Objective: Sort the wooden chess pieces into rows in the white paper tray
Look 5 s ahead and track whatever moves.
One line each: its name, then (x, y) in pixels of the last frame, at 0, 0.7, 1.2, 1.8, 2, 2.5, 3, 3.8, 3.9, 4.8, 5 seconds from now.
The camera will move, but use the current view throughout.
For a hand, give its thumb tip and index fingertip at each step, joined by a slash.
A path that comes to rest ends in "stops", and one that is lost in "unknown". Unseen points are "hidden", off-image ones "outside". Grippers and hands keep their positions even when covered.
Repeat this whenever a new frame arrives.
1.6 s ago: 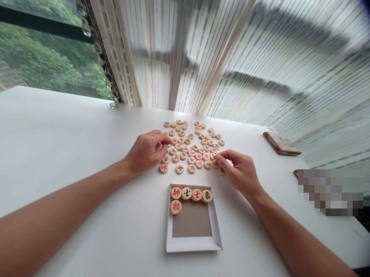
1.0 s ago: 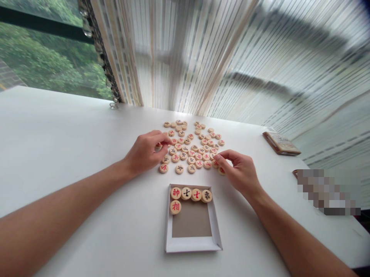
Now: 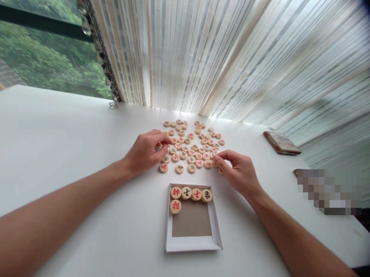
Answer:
wooden chess piece with black horse character: (197, 123) (197, 123) (197, 123) (197, 123) (197, 123) (196, 121) (198, 130) (204, 168) stops
left hand: (165, 146)/(172, 146) (165, 144)/(171, 147) (161, 138)/(166, 140) (150, 131)/(155, 131) (151, 131)/(156, 131) (151, 132)/(157, 132) (167, 140)/(172, 138) (203, 171)/(204, 165) (203, 170)/(204, 164) (203, 177)/(206, 165) (204, 181)/(206, 167)
right hand: (213, 156)/(214, 161) (213, 157)/(213, 163) (224, 145)/(222, 148) (206, 124)/(205, 123) (196, 123)/(197, 122) (194, 124)/(195, 122) (208, 149)/(206, 143) (206, 174)/(205, 164) (206, 174)/(205, 164) (203, 182)/(206, 166) (203, 184)/(206, 167)

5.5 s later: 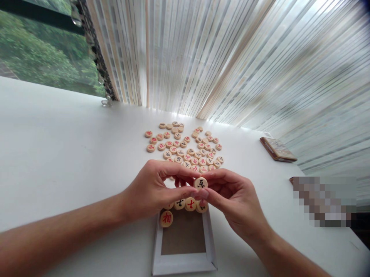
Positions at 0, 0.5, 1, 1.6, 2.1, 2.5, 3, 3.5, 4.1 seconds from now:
left hand: (200, 192)/(204, 179) (200, 195)/(207, 187) (200, 196)/(206, 188) (199, 195)/(205, 183) (197, 189)/(200, 176) stops
right hand: (196, 202)/(203, 180) (198, 189)/(199, 189) (195, 197)/(198, 190) (196, 201)/(195, 183) (197, 198)/(201, 177) (195, 204)/(202, 177) (196, 199)/(202, 178) (197, 198)/(202, 178) (197, 197)/(198, 177)

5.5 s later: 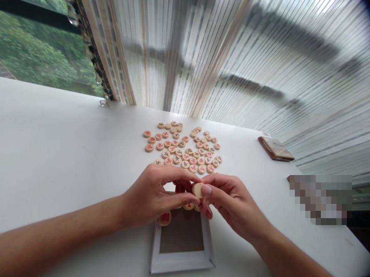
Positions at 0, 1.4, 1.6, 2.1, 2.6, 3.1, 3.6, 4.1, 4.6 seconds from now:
wooden chess piece with black horse character: (198, 190) (199, 196) (196, 197) (178, 232) (177, 221) stops
left hand: (198, 200)/(202, 187) (193, 194)/(197, 198) (180, 180)/(192, 180) (169, 166)/(179, 167) (169, 166)/(179, 168) (169, 166)/(179, 168) (158, 143)/(166, 146) (146, 131)/(143, 142) (153, 144)/(137, 153)
right hand: (199, 189)/(195, 196) (193, 207)/(190, 192) (192, 209)/(194, 196) (180, 238)/(174, 233) (179, 226)/(173, 227) (178, 225)/(174, 226) (202, 183)/(204, 192) (226, 149)/(224, 154) (225, 149)/(223, 154)

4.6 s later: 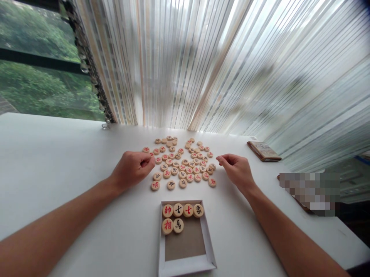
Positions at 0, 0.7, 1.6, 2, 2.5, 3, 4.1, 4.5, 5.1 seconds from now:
left hand: (153, 159)/(139, 169) (155, 160)/(142, 170) (155, 162)/(143, 171) (156, 162)/(149, 169) (158, 162)/(151, 169) (158, 163)/(151, 169) (178, 172)/(177, 167) (179, 168)/(178, 162) (178, 170)/(179, 167)
right hand: (217, 157)/(217, 162) (213, 160)/(213, 164) (209, 164)/(209, 169) (185, 165)/(186, 166) (174, 164)/(176, 167) (177, 166)/(179, 165) (177, 167)/(181, 167) (176, 168)/(177, 165) (175, 171)/(180, 167)

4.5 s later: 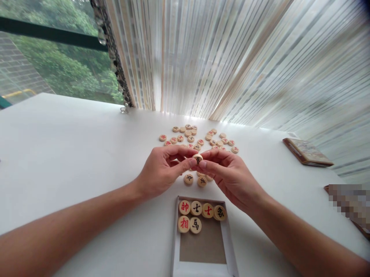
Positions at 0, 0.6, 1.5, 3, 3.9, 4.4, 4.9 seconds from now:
wooden chess piece with black horse character: (198, 159) (199, 161) (200, 156) (201, 164) (203, 165) (201, 164) (200, 160)
left hand: (202, 162)/(200, 154) (202, 164)/(203, 160) (202, 160)/(204, 150) (202, 173)/(203, 161) (201, 172)/(207, 162) (202, 173)/(203, 161) (203, 167)/(200, 159)
right hand: (199, 162)/(200, 157) (198, 165)/(203, 160) (205, 155)/(197, 150) (201, 160)/(197, 160) (197, 172)/(198, 166) (198, 172)/(193, 165) (198, 175)/(196, 156)

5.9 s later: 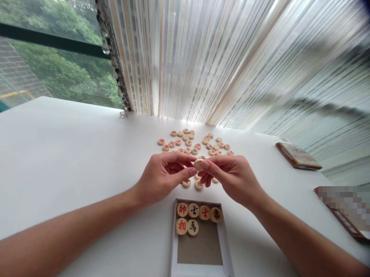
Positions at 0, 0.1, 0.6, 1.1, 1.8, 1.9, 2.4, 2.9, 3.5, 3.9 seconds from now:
wooden chess piece with black horse character: (199, 164) (200, 165) (200, 172) (199, 170) (199, 174) (199, 174) (199, 174) (195, 170) (199, 176) (210, 191)
left hand: (200, 172)/(200, 161) (202, 176)/(202, 160) (203, 182)/(205, 173) (202, 180)/(202, 166) (202, 182)/(202, 172) (202, 182)/(202, 171) (202, 182)/(201, 171) (193, 172)/(197, 170) (195, 178)/(197, 176) (188, 176)/(198, 176)
right hand: (199, 167)/(194, 173) (200, 165)/(197, 177) (193, 174)/(201, 182) (199, 168)/(199, 178) (191, 179)/(199, 183) (192, 178)/(199, 183) (196, 180)/(198, 182) (199, 181)/(192, 169) (197, 184)/(194, 177) (207, 202)/(206, 194)

